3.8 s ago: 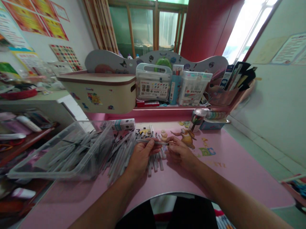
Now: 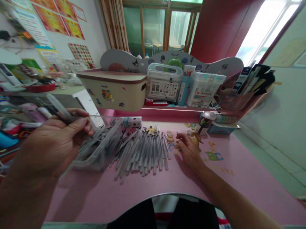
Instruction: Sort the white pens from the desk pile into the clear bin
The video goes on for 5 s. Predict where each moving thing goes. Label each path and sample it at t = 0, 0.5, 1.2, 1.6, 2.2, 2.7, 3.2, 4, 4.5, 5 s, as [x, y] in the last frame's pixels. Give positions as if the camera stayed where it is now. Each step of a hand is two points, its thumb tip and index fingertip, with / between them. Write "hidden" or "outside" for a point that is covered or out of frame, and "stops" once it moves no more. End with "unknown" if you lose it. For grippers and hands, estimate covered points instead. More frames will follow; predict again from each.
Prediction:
white translucent pen: hidden hidden hidden hidden hidden [169, 147] [166, 137] [167, 140] [167, 144] [167, 144]
left hand: [90, 123]/[90, 117] [94, 134]/[95, 128] [135, 137]/[139, 134] [157, 129]/[160, 128] [158, 132]/[161, 132] [162, 140]/[165, 141] [171, 140]/[171, 138] [171, 141]/[171, 142] [166, 136]/[167, 138] [165, 136]/[166, 140]
right hand: [178, 141]/[176, 136] [178, 141]/[176, 137] [174, 147]/[170, 146] [172, 152]/[166, 151] [171, 153]/[167, 154] [175, 155]/[170, 150] [172, 151]/[169, 147] [172, 148]/[171, 152] [172, 150]/[174, 157] [171, 150]/[168, 153]

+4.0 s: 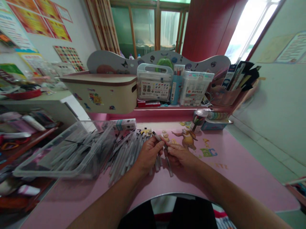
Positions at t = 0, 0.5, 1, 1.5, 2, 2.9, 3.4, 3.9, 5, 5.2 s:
white translucent pen: [161, 141] [162, 144] [161, 144] [154, 161] [158, 142] [159, 141] [158, 139] [158, 140] [125, 132] [154, 138]
black pen refill: hidden hidden hidden hidden hidden hidden hidden hidden [164, 135] [162, 141]
left hand: [165, 141]/[165, 142] [160, 136]/[161, 138] [159, 136]/[161, 141] [166, 145]/[164, 146] [164, 142]/[166, 139] [160, 136]/[162, 139] [160, 135]/[161, 139] [160, 136]/[162, 139] [130, 126]/[133, 127] [160, 137]/[158, 137]
right hand: [167, 148]/[166, 152] [167, 150]/[169, 157] [165, 150]/[163, 153] [171, 141]/[173, 150] [173, 138]/[176, 147] [173, 139]/[174, 146] unknown

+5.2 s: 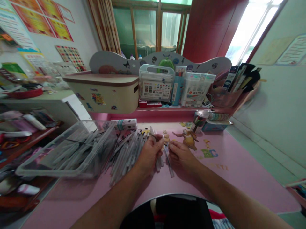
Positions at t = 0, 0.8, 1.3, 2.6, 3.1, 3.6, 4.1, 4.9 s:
white translucent pen: [155, 138] [166, 157] [156, 146] hidden hidden hidden hidden hidden
white translucent pen: [169, 163] [169, 163] [169, 163] [167, 153] [162, 141] [162, 143] stops
left hand: [162, 137]/[159, 137] [166, 146]/[171, 141] [162, 144]/[163, 139] [91, 138]/[94, 133] [166, 140]/[165, 139] [163, 142]/[163, 144] stops
right hand: [168, 145]/[171, 150] [167, 152]/[162, 138] [174, 144]/[172, 142] [172, 158]/[173, 161] [168, 159]/[163, 158] [165, 152]/[166, 156] [165, 151]/[164, 155] [164, 152]/[161, 157]

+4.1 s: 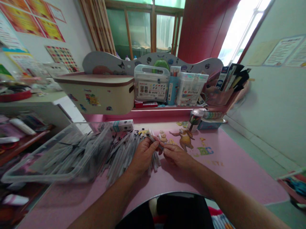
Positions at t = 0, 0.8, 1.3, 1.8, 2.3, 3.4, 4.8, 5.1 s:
white translucent pen: [157, 142] [158, 143] [159, 143] [158, 143] [151, 158] [154, 141] [153, 142] [146, 139]
left hand: [159, 142]/[160, 143] [160, 142]/[160, 144] [160, 142]/[159, 144] [159, 141]/[158, 143] [160, 141]/[157, 138] [156, 138]/[158, 140] [155, 137]/[158, 141] [148, 134]/[152, 138]
right hand: [162, 150]/[161, 155] [161, 151]/[159, 156] [162, 149]/[162, 157] [162, 149]/[156, 153] [168, 140]/[168, 148] [168, 139]/[168, 147] [165, 144]/[168, 149] [169, 151]/[171, 147]

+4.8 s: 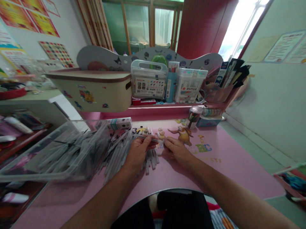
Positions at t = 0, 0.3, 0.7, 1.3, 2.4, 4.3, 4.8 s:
white translucent pen: [151, 139] [143, 136] [126, 131] [148, 149] [155, 158] hidden hidden
black pen refill: hidden hidden [155, 137] [149, 138] [159, 149] hidden hidden
left hand: [153, 135]/[156, 138] [146, 132]/[150, 136] [125, 125]/[132, 127] [148, 134]/[149, 142] [157, 146]/[161, 144] [159, 139]/[157, 133] [154, 136]/[155, 138]
right hand: [163, 141]/[166, 146] [167, 148]/[169, 144] [164, 142]/[168, 146] [166, 152]/[164, 143] [173, 139]/[169, 129] [164, 151]/[159, 149] [160, 149]/[164, 156]

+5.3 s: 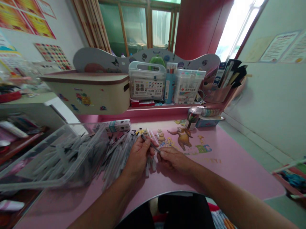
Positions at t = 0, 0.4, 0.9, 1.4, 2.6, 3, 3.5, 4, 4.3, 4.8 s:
white translucent pen: [152, 144] [152, 144] [151, 144] [153, 145] [153, 145] [149, 159] [148, 164] [150, 142] stops
left hand: [151, 138]/[152, 142] [151, 139]/[153, 142] [151, 139]/[152, 141] [155, 141]/[155, 144] [155, 140]/[156, 144] [152, 138]/[149, 135] [162, 148]/[160, 149] [156, 141]/[159, 141] stops
right hand: [159, 152]/[163, 161] [158, 153]/[164, 162] [158, 153]/[163, 161] [159, 153]/[156, 159] [159, 153]/[161, 159] [161, 145]/[161, 150] [164, 142]/[169, 154] [164, 141]/[167, 146] stops

